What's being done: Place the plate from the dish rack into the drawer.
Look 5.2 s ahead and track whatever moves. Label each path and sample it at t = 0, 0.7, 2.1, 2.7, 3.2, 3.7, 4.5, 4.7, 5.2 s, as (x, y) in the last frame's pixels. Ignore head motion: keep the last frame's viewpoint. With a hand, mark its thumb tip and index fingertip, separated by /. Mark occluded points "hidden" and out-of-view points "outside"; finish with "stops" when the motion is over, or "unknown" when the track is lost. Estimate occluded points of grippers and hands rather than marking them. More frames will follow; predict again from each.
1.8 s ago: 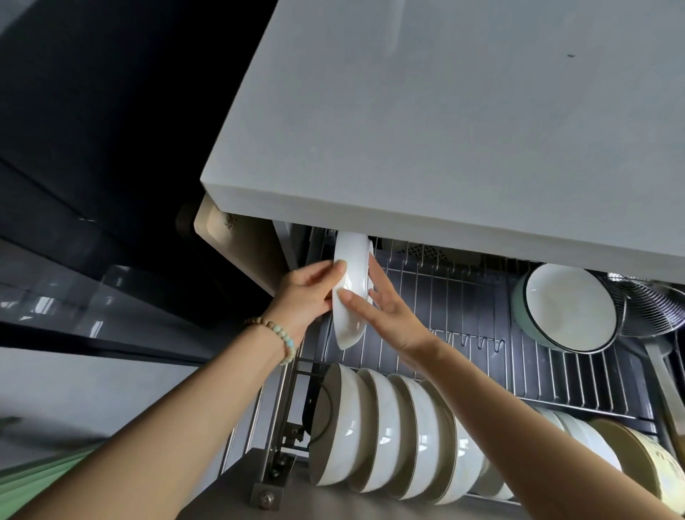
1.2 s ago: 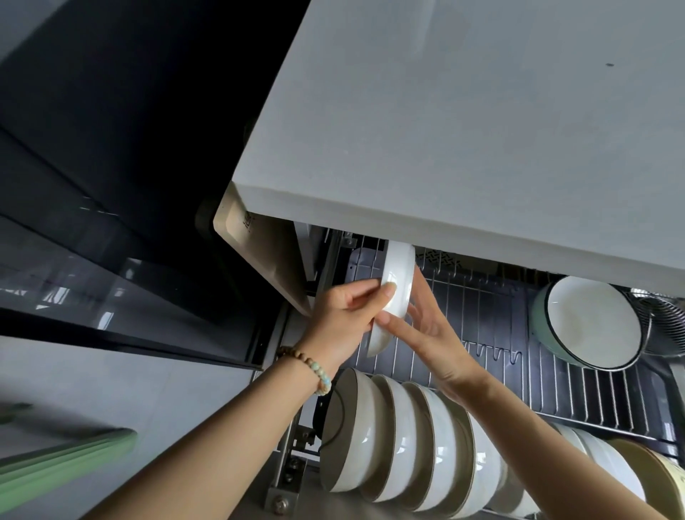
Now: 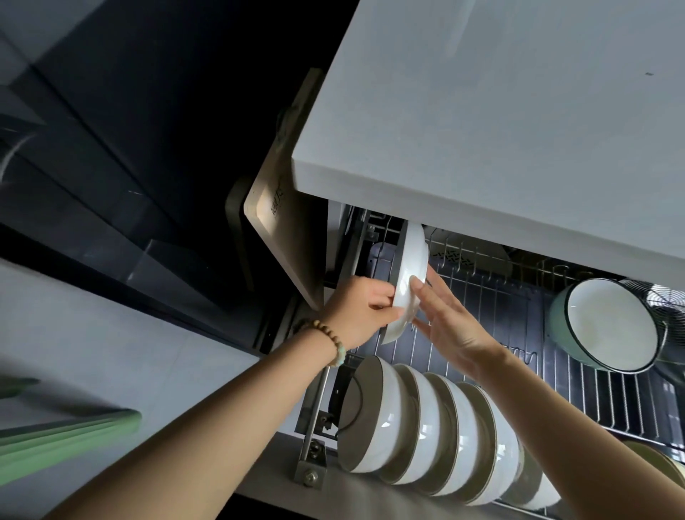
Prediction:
left hand: (399, 310)/(383, 319) (405, 308)/(404, 318) outside unknown
right hand: (409, 281)/(406, 255) (408, 289)/(422, 259) outside unknown

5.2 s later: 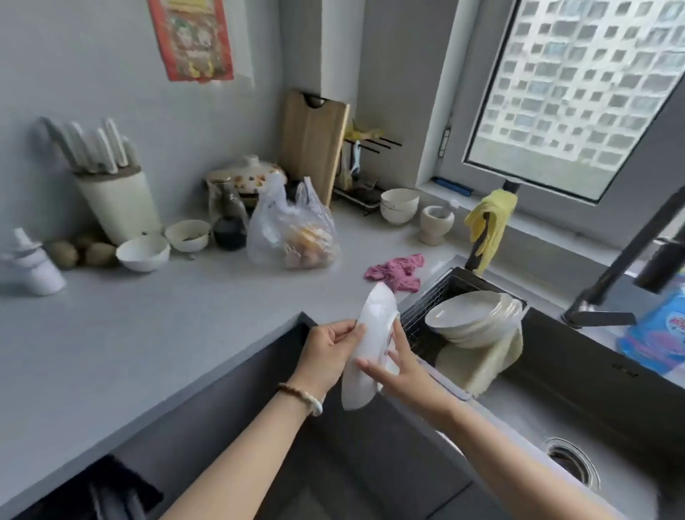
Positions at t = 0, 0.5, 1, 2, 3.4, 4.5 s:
white plate: (369, 345) outside outside outside outside outside
left hand: (366, 324)/(375, 326) outside unknown
right hand: (355, 362)/(392, 308) outside unknown

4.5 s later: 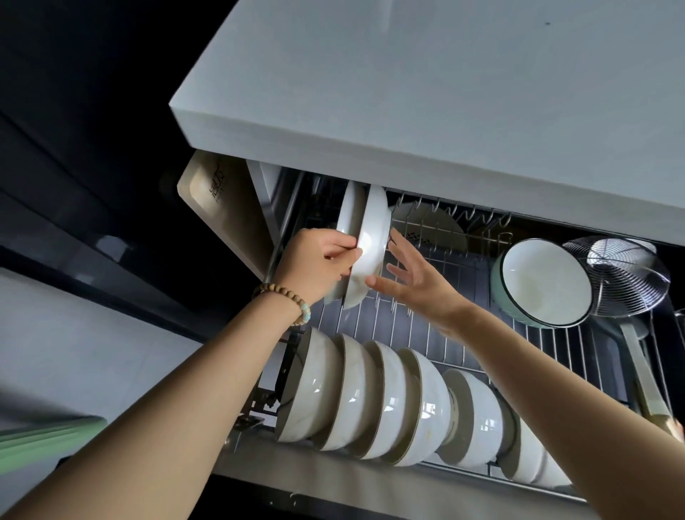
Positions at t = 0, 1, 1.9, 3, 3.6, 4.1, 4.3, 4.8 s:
white plate: (368, 244) hidden hidden hidden hidden hidden (388, 212) (388, 212)

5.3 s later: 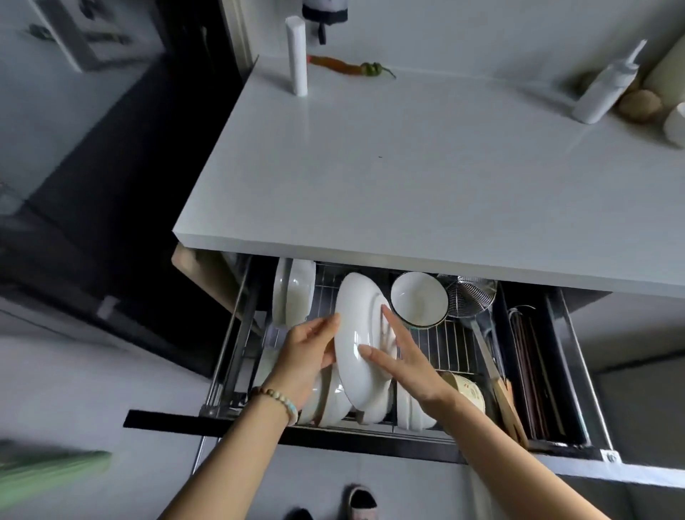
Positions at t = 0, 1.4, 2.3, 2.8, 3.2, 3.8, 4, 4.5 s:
white plate: (364, 340) (303, 291) (308, 292) (310, 288) (308, 288) (310, 289) stops
left hand: (340, 317)/(346, 317) (298, 268)/(306, 274) (308, 307)/(311, 301) (309, 298)/(314, 290) (306, 295)/(313, 287) (309, 298)/(312, 297) (309, 298)/(314, 294) (301, 295)/(300, 284)
right hand: (357, 346)/(380, 301) (299, 299)/(307, 264) (307, 294)/(316, 271) (310, 284)/(322, 272) (308, 284)/(314, 272) (311, 287)/(316, 277) (311, 288)/(315, 278) (323, 289)/(332, 281)

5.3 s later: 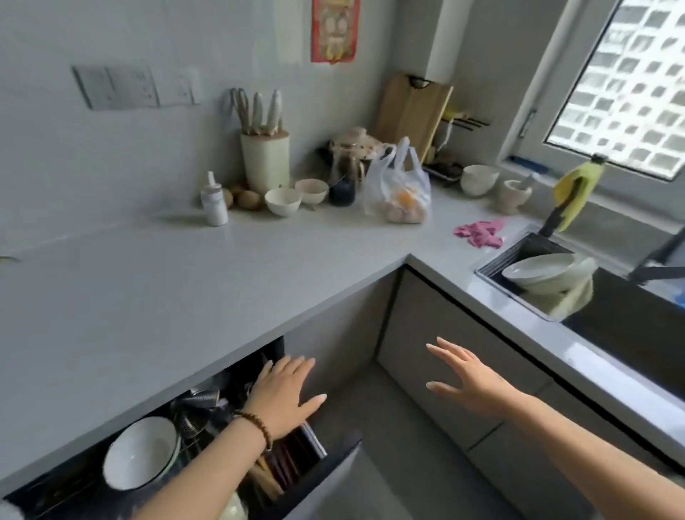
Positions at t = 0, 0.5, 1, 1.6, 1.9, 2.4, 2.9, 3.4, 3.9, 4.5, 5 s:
white plate: (538, 268) (538, 268) (538, 268) (536, 267) (538, 264) (550, 240) (533, 253) (378, 340) outside outside outside
left hand: (334, 390)/(317, 352) (525, 301)/(511, 282) (541, 272)/(533, 265) (525, 279)/(524, 284) (528, 272)/(525, 278) (543, 251)/(535, 250) (543, 237)/(545, 238) (372, 328)/(374, 325) outside outside outside
right hand: (424, 382)/(426, 341) (594, 321)/(594, 295) (570, 277)/(574, 260) (569, 284)/(565, 264) (569, 285)/(567, 260) (565, 275)/(569, 253) (538, 260)/(547, 238) (384, 348)/(370, 309) outside/(109, 479) outside/(25, 511) outside/(0, 506)

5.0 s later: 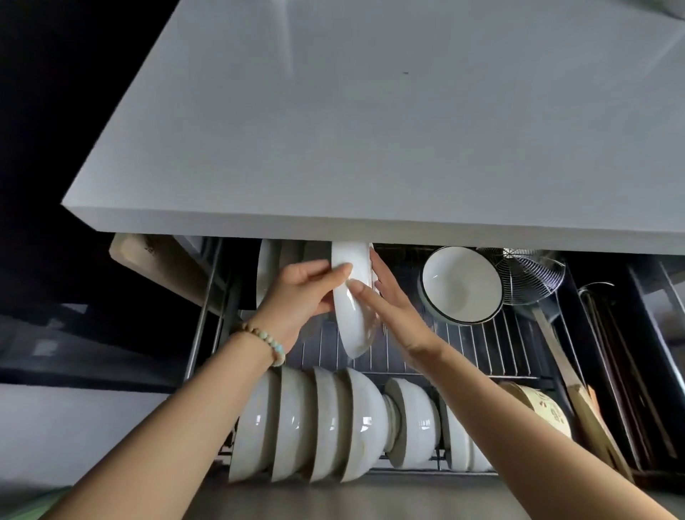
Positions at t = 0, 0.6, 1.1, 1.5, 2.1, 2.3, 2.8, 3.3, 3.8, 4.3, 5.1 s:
white plate: (354, 297) (326, 287) (330, 285) (333, 286) (333, 287) (333, 288) (335, 291) (335, 291) hidden hidden hidden
left hand: (349, 268)/(357, 273) (326, 262)/(333, 265) (325, 262)/(336, 261) (326, 268)/(331, 279) (337, 273)/(324, 264) (334, 273)/(323, 238) (332, 293)/(326, 240) outside unknown
right hand: (344, 284)/(356, 248) (322, 284)/(329, 250) (329, 280)/(328, 246) (318, 317)/(330, 252) (313, 325)/(338, 254) (318, 324)/(345, 254) (369, 331)/(388, 269) outside unknown

